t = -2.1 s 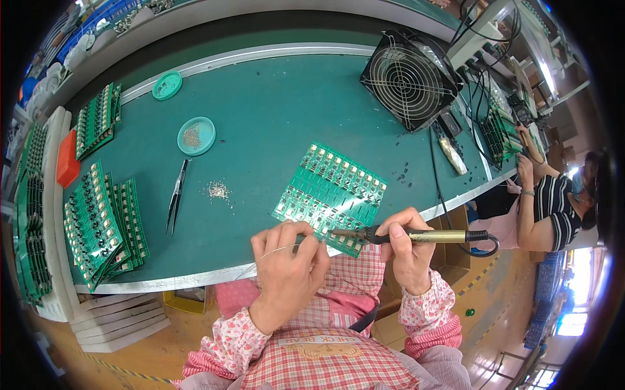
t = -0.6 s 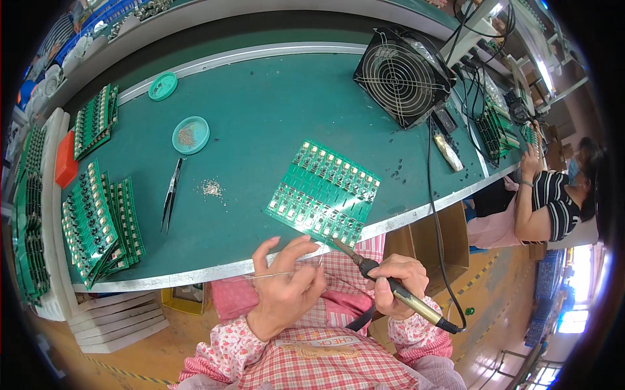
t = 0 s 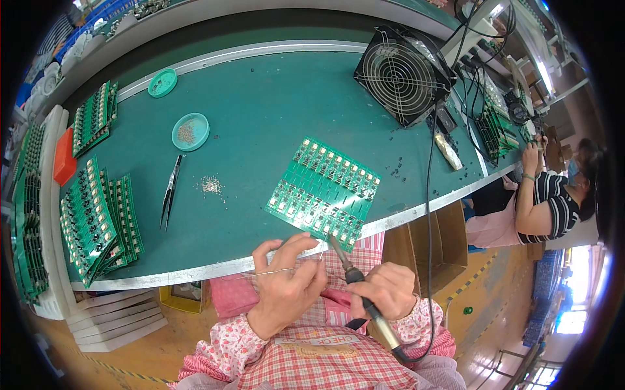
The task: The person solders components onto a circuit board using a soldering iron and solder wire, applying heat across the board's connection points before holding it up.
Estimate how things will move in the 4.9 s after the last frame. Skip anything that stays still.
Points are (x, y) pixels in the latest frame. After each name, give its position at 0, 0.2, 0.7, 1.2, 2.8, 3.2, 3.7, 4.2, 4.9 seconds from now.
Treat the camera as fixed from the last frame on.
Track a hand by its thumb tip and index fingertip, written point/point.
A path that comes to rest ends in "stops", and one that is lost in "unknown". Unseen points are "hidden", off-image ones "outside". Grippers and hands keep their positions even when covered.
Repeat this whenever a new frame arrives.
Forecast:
soldering iron: (365, 297) (360, 298) (398, 288) (392, 291) (398, 291) (373, 305) (405, 293) (397, 292) (401, 299)
solder wire: (285, 269) (286, 270) (293, 270) (293, 267) (301, 265) stops
left hand: (318, 266)/(310, 277) (317, 267)/(310, 277) (324, 268)/(318, 277) (325, 266)/(316, 276) (330, 268)/(322, 276) stops
right hand: (352, 288)/(353, 282) (347, 293)/(348, 288) (378, 282)/(383, 276) (371, 281)/(375, 275) (379, 284)/(384, 279) (364, 294)/(364, 290) (390, 288)/(393, 282) (379, 286)/(383, 280) (382, 292)/(386, 286)

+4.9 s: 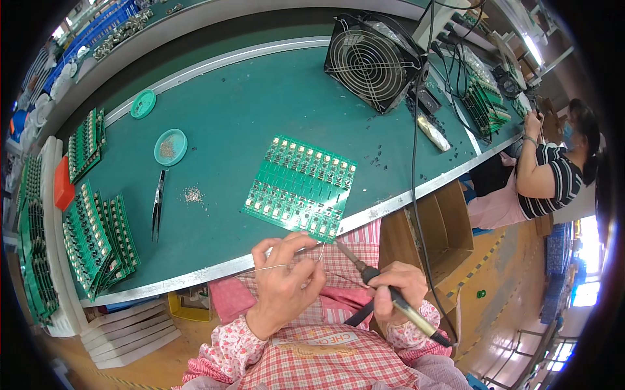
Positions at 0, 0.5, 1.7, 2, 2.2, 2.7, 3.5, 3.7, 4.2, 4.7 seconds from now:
soldering iron: (391, 292) (387, 286) (376, 289) (360, 299) (379, 292) (397, 283) (371, 298) (380, 294) (409, 262) (401, 273)
left hand: (316, 266)/(308, 274) (318, 262)/(312, 266) (318, 262)/(309, 270) (317, 264)/(311, 267) (316, 262)/(308, 270) (325, 265)/(317, 272) (323, 259)/(315, 267) (323, 260)/(314, 269) (323, 260)/(315, 267) (323, 258)/(317, 264)
right hand: (370, 285)/(373, 279) (368, 280)/(370, 272) (357, 282)/(362, 275) (349, 286)/(349, 284) (361, 284)/(363, 281) (385, 279)/(385, 271) (360, 289)/(362, 284) (363, 289)/(364, 283) (402, 255)/(395, 253) (389, 263)/(385, 260)

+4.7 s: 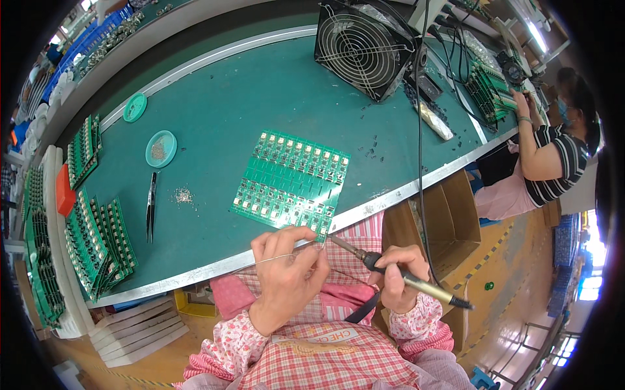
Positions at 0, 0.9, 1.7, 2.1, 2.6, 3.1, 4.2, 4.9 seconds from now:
green circuit board panel: (292, 182) (292, 182) (292, 179) (303, 186) (298, 221) (288, 212) (280, 220) (281, 201)
soldering iron: (398, 273) (402, 258) (419, 233) (388, 196) (368, 171) (353, 203) (370, 228) (375, 212)
solder wire: (287, 254) (285, 250) (279, 251) (281, 244) (304, 266) (325, 286) (206, 260) (214, 192)
left hand: (318, 256)/(311, 262) (319, 252)/(311, 259) (317, 243)/(303, 245) (322, 244)/(301, 236) (240, 239)/(257, 233) (319, 295)/(324, 288) (233, 252)/(226, 261) (220, 211)/(222, 202)
right hand: (385, 262)/(382, 258) (397, 250)/(389, 247) (409, 222)/(404, 212) (361, 201)/(392, 150) (337, 194)/(335, 131) (331, 225)/(341, 181) (337, 247)/(343, 233) (337, 238)/(363, 207)

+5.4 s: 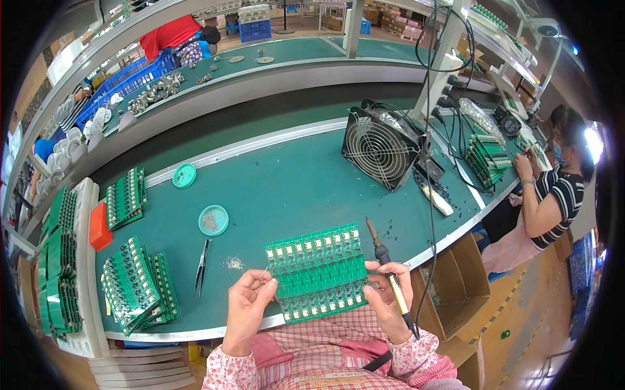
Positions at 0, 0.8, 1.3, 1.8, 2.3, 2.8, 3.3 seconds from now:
right hand: (365, 291)/(379, 270) (365, 287)/(377, 265) (365, 292)/(378, 264) (366, 295)/(380, 267) (367, 291)/(378, 264) (370, 288)/(380, 263) (372, 282)/(380, 253)

